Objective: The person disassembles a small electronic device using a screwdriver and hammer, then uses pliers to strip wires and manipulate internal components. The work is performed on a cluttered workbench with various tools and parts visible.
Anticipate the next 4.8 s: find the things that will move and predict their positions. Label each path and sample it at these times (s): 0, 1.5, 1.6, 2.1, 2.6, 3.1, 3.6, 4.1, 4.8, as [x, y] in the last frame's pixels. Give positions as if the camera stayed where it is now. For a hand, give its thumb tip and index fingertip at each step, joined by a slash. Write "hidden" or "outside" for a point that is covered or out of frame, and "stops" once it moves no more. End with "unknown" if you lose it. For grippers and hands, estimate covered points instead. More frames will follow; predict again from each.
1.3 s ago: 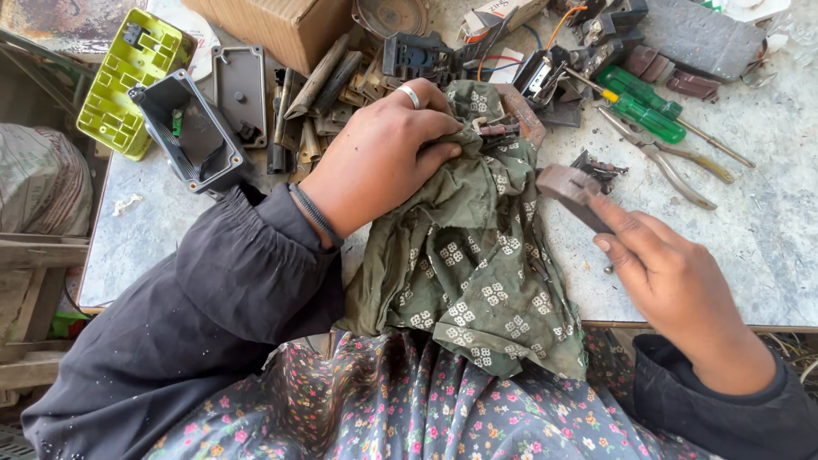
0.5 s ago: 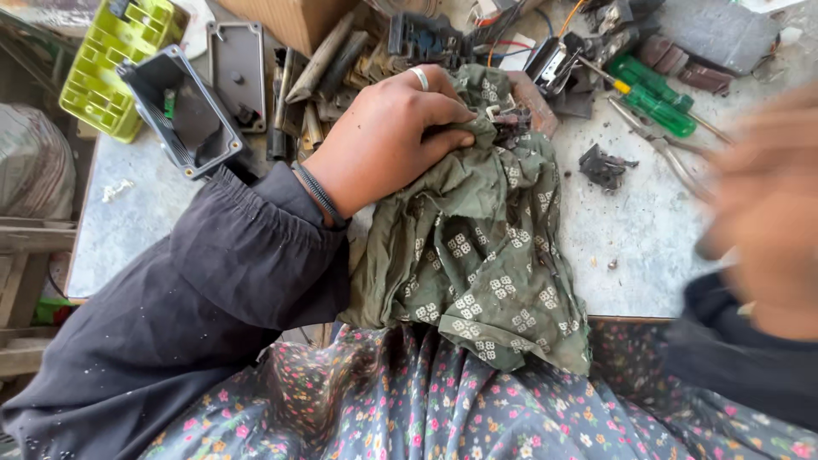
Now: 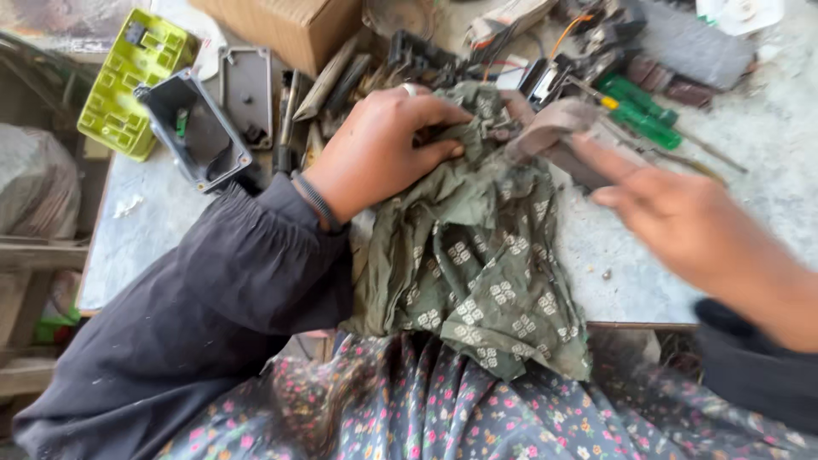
claw hammer: [575, 151] [598, 79] [642, 87] [592, 85] [560, 103] [599, 91] [709, 67] [587, 101] [607, 60]
green patterned cloth: [470, 249] [479, 231] [490, 218] [490, 220] [481, 217] [486, 223] [485, 221] [487, 224] [474, 232]
small electrical component with metal contacts: [501, 130] [512, 110] [520, 100] [502, 81] [499, 100] [515, 114] [513, 101] [506, 89] [509, 104]
left hand: [460, 148]/[466, 112] [454, 115]/[457, 89] [460, 102]/[466, 83] [477, 132]/[471, 90] [467, 122]/[469, 72] [466, 139]/[474, 80] [463, 138]/[469, 83] [464, 111]/[464, 75] [454, 103]/[456, 79]
right hand: [628, 197]/[627, 144] [621, 143]/[612, 82] [617, 144]/[609, 82] [622, 141]/[597, 107] [589, 157]/[563, 116] [585, 165]/[558, 114] [590, 177]/[567, 116] [618, 147]/[611, 86] [605, 159]/[587, 86]

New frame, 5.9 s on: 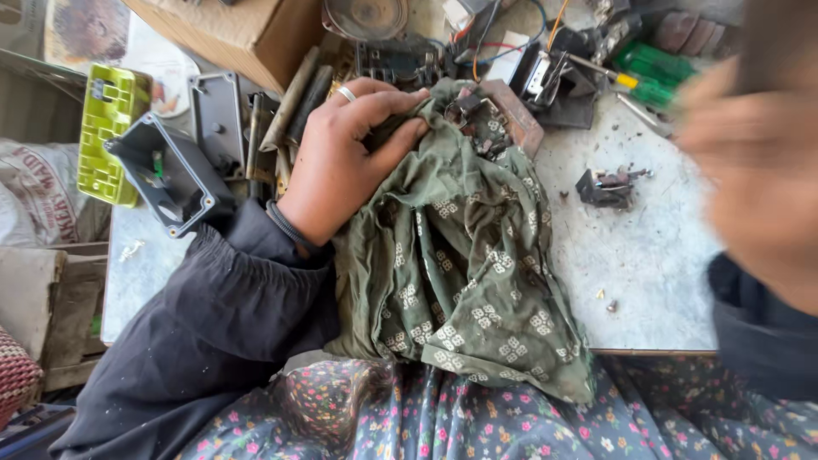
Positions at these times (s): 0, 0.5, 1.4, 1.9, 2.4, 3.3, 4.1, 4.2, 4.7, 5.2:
claw hammer: [773, 51] [515, 105] [526, 92] [584, 70] [507, 133] [588, 77] [563, 16] outside [474, 80] [501, 60]
green patterned cloth: [458, 253] [457, 259] [446, 264] [431, 257] [419, 268] [438, 268] stops
small electrical component with metal contacts: [470, 115] [473, 136] [466, 127] [450, 120] [428, 132] [446, 107] [458, 97] [460, 95] [460, 106] [458, 107]
left hand: [419, 132]/[418, 103] [417, 135]/[418, 105] [414, 148]/[417, 102] [403, 151]/[410, 112] [408, 159]/[405, 112] [414, 132]/[408, 102] [427, 129]/[425, 101] [429, 134]/[429, 105] [429, 138]/[429, 108] [432, 146]/[433, 118]
right hand: [584, 164]/[541, 121] [597, 154]/[561, 103] [581, 158]/[556, 85] [562, 169]/[549, 97] [564, 154]/[555, 92] [609, 123]/[607, 27] [607, 107]/[587, 31] [630, 85]/outside [552, 133]/[504, 92] [564, 119]/[532, 56]

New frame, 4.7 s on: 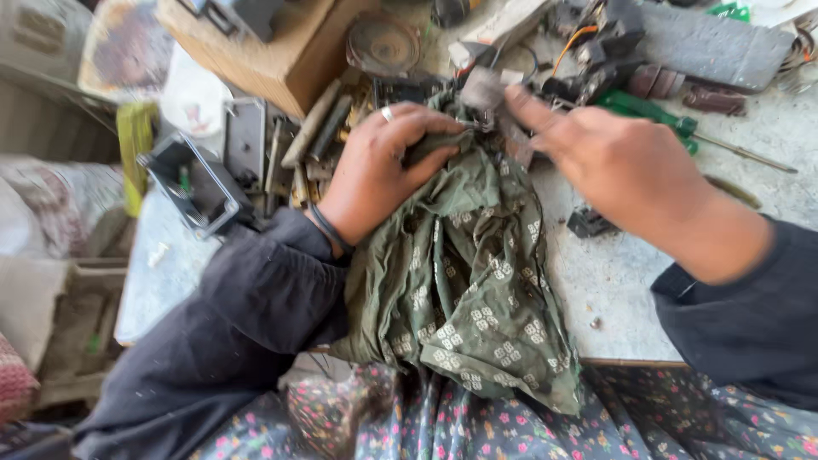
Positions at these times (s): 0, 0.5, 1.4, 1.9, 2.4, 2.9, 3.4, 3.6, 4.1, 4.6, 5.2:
claw hammer: [501, 102] [525, 86] [599, 72] [588, 188] [658, 181] [658, 181] [658, 181] [658, 181] [658, 181] [619, 195] [618, 186]
green patterned cloth: [458, 271] [460, 275] [465, 267] [464, 268] [472, 276] [461, 252] [465, 276] [468, 283] [473, 286] [470, 266] [476, 275]
small electrical component with metal contacts: [483, 125] [482, 127] [487, 135] [493, 143] [515, 156] [528, 185] [513, 196] [507, 178] [499, 164] [448, 124] [481, 114]
left hand: [453, 153]/[456, 126] [456, 160]/[459, 135] [449, 165]/[454, 142] [419, 138]/[424, 129] [441, 162]/[450, 148] [386, 118]/[390, 94] [482, 235]/[491, 147] [481, 203]/[477, 144] [489, 200]/[486, 161] [430, 141]/[440, 126] [463, 138]/[445, 114]
right hand: [564, 152]/[524, 114] [574, 140]/[549, 85] [619, 128]/[626, 67] [616, 208]/[619, 179] [520, 198]/[503, 154] [535, 184]/[518, 161] [536, 182]/[529, 168] [538, 176]/[541, 162] [528, 177]/[526, 164] [614, 211]/[614, 181] [661, 200]/[647, 167]

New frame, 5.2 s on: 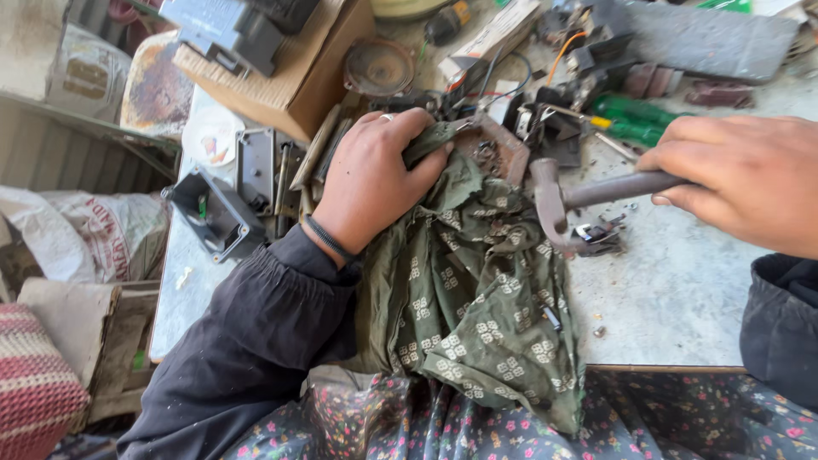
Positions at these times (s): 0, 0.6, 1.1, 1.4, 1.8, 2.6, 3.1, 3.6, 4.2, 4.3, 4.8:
claw hammer: [613, 189] [589, 54] [525, 114] [521, 96] [520, 117] [546, 103] [616, 70] [657, 182] [624, 185] stops
green patterned cloth: [467, 287] [472, 288] [474, 288] [473, 292] [476, 291] [477, 284] [474, 276] [473, 268] [473, 272] [475, 277] [487, 314]
small electrical component with metal contacts: [463, 128] [470, 124] [462, 126] [462, 127] [462, 125] [469, 120] [473, 114] [471, 103] [487, 135] [490, 140] [505, 170]
left hand: [447, 152]/[428, 130] [460, 161]/[435, 138] [455, 164]/[428, 137] [452, 172]/[426, 142] [454, 172]/[429, 139] [455, 176]/[435, 134] [445, 148]/[425, 116] [458, 128]/[464, 126] [456, 149]/[446, 124] [440, 138]/[429, 80] [495, 190]/[493, 158]
right hand: [660, 202]/[643, 168] [611, 145]/[596, 76] [575, 168]/[537, 99] [575, 161]/[543, 99] [585, 171]/[548, 111] [597, 154]/[577, 87] [633, 137]/[633, 67] [647, 207]/[620, 177] [618, 127]/[600, 124] [627, 116]/[608, 117] [608, 163]/[577, 148]

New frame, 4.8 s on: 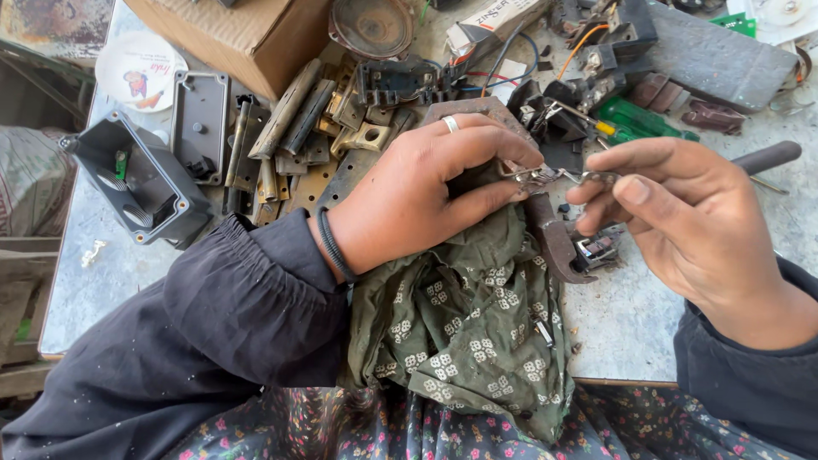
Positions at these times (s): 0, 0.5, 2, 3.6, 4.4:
small electrical component with metal contacts: [534, 176] [520, 191] [558, 213] hidden hidden
left hand: [518, 197]/[524, 162] [522, 218]/[524, 185] [537, 252]/[561, 194] [547, 215]/[569, 191] [548, 205]/[580, 143]
right hand: [630, 182]/[596, 161] [606, 197]/[606, 178] [592, 199]/[600, 186] unknown

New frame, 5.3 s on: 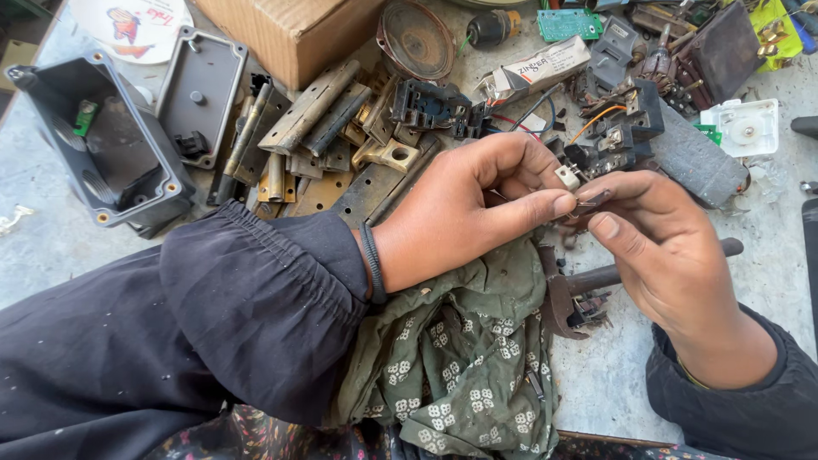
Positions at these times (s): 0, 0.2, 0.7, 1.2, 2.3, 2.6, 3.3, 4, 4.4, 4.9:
small electrical component with metal contacts: [578, 189] [586, 196] [604, 208] [596, 200] [598, 204] [578, 214] [566, 210] [562, 176] [573, 222] [554, 222]
left hand: [565, 208]/[561, 193] [563, 208]/[567, 193] [574, 231]/[583, 212] [571, 241]/[590, 194] [571, 250]/[560, 226] [552, 243]/[539, 218] [548, 230]/[539, 204] [574, 176]/[581, 169] [554, 238]/[545, 226] [545, 253]/[560, 214]
right hand: [608, 218]/[594, 196] [611, 219]/[614, 205] [632, 217]/[645, 205] [620, 218]/[649, 192] [613, 203]/[624, 177] [601, 211]/[611, 207] [590, 205]/[595, 211] [579, 224]/[549, 225] [599, 238]/[599, 184] [600, 222]/[615, 202]

